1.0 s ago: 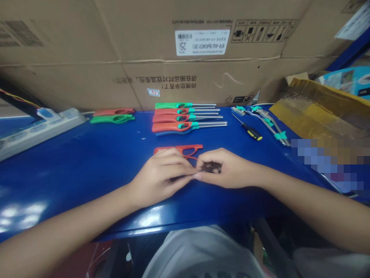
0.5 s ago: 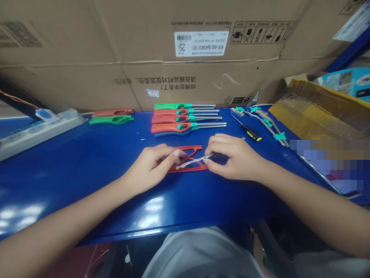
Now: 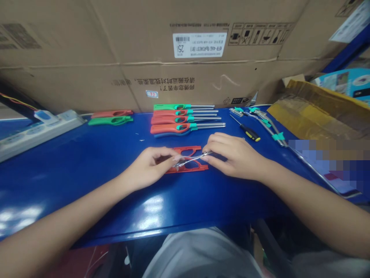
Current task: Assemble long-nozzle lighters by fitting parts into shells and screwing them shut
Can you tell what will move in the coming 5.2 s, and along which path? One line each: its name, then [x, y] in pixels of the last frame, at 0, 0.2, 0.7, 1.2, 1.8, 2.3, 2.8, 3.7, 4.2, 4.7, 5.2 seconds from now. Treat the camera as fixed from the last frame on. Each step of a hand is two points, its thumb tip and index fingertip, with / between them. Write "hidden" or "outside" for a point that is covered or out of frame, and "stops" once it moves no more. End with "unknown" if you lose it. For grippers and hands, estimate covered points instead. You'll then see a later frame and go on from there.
metal nozzle with wires and teal collar: [210, 154] [209, 153] [213, 157] [215, 164] [211, 165] stops
left hand: [184, 158]/[184, 162] [183, 157]/[183, 160] [184, 163]/[186, 159] [180, 166]/[186, 163] [180, 166]/[186, 163] [180, 165]/[186, 161] [182, 164]/[186, 162] [179, 166]/[184, 163] [176, 173]/[183, 170] unknown
right hand: [203, 158]/[204, 156] [205, 156]/[203, 155] [206, 161]/[205, 160] [205, 169]/[196, 164] [211, 166]/[203, 167] [212, 164]/[211, 167] [214, 164]/[217, 170] [201, 167]/[198, 169] [203, 170]/[200, 171] stops

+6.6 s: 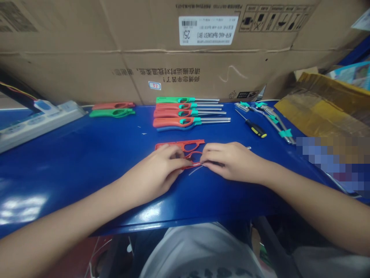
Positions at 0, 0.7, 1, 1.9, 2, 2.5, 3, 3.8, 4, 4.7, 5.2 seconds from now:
red lighter shell half: [186, 162] [184, 161] [184, 161] [187, 159] [187, 159] [189, 158] [188, 158] [192, 157] [192, 157] [189, 161] [184, 162]
metal nozzle with wires and teal collar: [215, 163] [217, 165] [217, 165] [216, 157] [215, 157] [215, 156] [214, 156] [231, 154] stops
teal plastic trigger: hidden hidden hidden hidden hidden hidden hidden hidden hidden [219, 137] [208, 145]
left hand: [183, 168]/[194, 166] [185, 170]/[195, 166] [184, 170]/[195, 166] [183, 168]/[195, 163] [183, 168]/[196, 162] [181, 169]/[196, 164] [183, 168]/[197, 164] [179, 166]/[195, 163] [179, 166]/[194, 165] [183, 161]/[191, 154] [183, 164]/[190, 156]
right hand: [206, 164]/[202, 165] [206, 167]/[201, 167] [206, 168]/[201, 168] [214, 152]/[213, 153] [213, 153]/[213, 154] [213, 153]/[214, 155] [210, 154]/[216, 153] [281, 120]/[276, 118] [278, 122]/[274, 120] [225, 140]/[228, 140] [212, 149]/[214, 148]

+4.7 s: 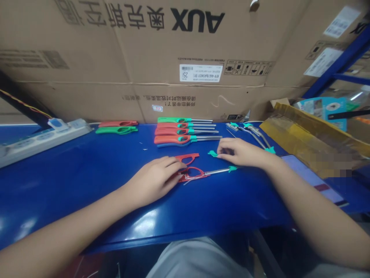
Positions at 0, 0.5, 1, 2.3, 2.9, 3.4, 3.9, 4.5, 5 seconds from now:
red lighter shell half: [186, 175] [182, 176] [178, 178] [180, 177] stops
metal nozzle with wires and teal collar: [222, 171] [222, 171] [222, 171] hidden [212, 173] stops
teal plastic trigger: [213, 154] [203, 161] [191, 173] [191, 175] stops
left hand: [181, 175]/[188, 169] [181, 178]/[187, 170] [183, 180]/[187, 176] [184, 182]/[189, 174] [187, 183]/[190, 172] [189, 181]/[190, 175] [189, 181]/[191, 173] [187, 175]/[191, 173] [185, 176]/[190, 173]
right hand: [217, 156]/[221, 157] [206, 164]/[209, 163] [198, 174]/[198, 175] [200, 177]/[200, 179] [198, 181]/[193, 170] stops

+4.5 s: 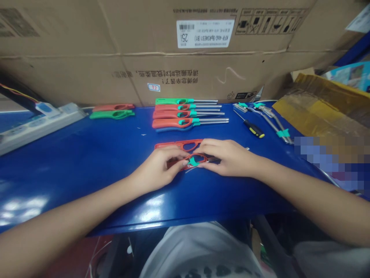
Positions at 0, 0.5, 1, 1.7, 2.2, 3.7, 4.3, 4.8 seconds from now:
red lighter shell half: [182, 163] [183, 165] [183, 162] [184, 162] [184, 163] [191, 158] [192, 160] [175, 162]
metal nozzle with wires and teal collar: [216, 159] [215, 160] [216, 159] hidden hidden [232, 156] stops
small white valve piece: hidden hidden hidden hidden hidden [249, 110] [250, 112] [188, 150]
left hand: [189, 161]/[193, 159] [187, 162]/[192, 159] [184, 162]/[193, 153] [183, 168]/[190, 169] [183, 169]/[189, 170] [176, 169]/[193, 169] [184, 169]/[196, 165] [193, 156]/[197, 157]
right hand: [202, 165]/[194, 157] [202, 165]/[193, 156] [202, 162]/[193, 152] [204, 168]/[198, 166] [204, 168]/[197, 166] [250, 114]/[242, 115] [246, 115]/[246, 115] [191, 162]/[193, 160]

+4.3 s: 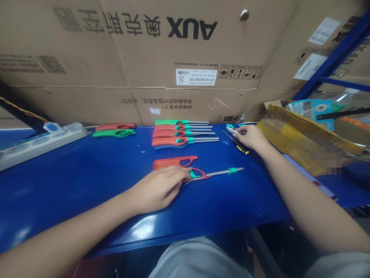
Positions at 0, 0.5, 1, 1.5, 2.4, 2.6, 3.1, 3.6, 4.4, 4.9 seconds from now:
red lighter shell half: [188, 175] [174, 176] [179, 177] [180, 177] [181, 177] [189, 179] stops
small white valve piece: [236, 133] [184, 166] [178, 161] [182, 164] [184, 166] [184, 168] [186, 171] [189, 174] stops
left hand: [181, 183]/[192, 180] [189, 172]/[193, 172] [183, 160]/[182, 158] [186, 167]/[185, 163] [186, 171]/[186, 165] [185, 173]/[185, 166] [185, 176]/[187, 167] [188, 179]/[191, 171] stops
right hand: [233, 135]/[233, 135] [188, 177]/[189, 175] [196, 184]/[194, 185] [199, 183]/[194, 184] [197, 183]/[196, 183] [197, 180]/[196, 181] [193, 177]/[193, 177] [192, 174]/[195, 176] stops

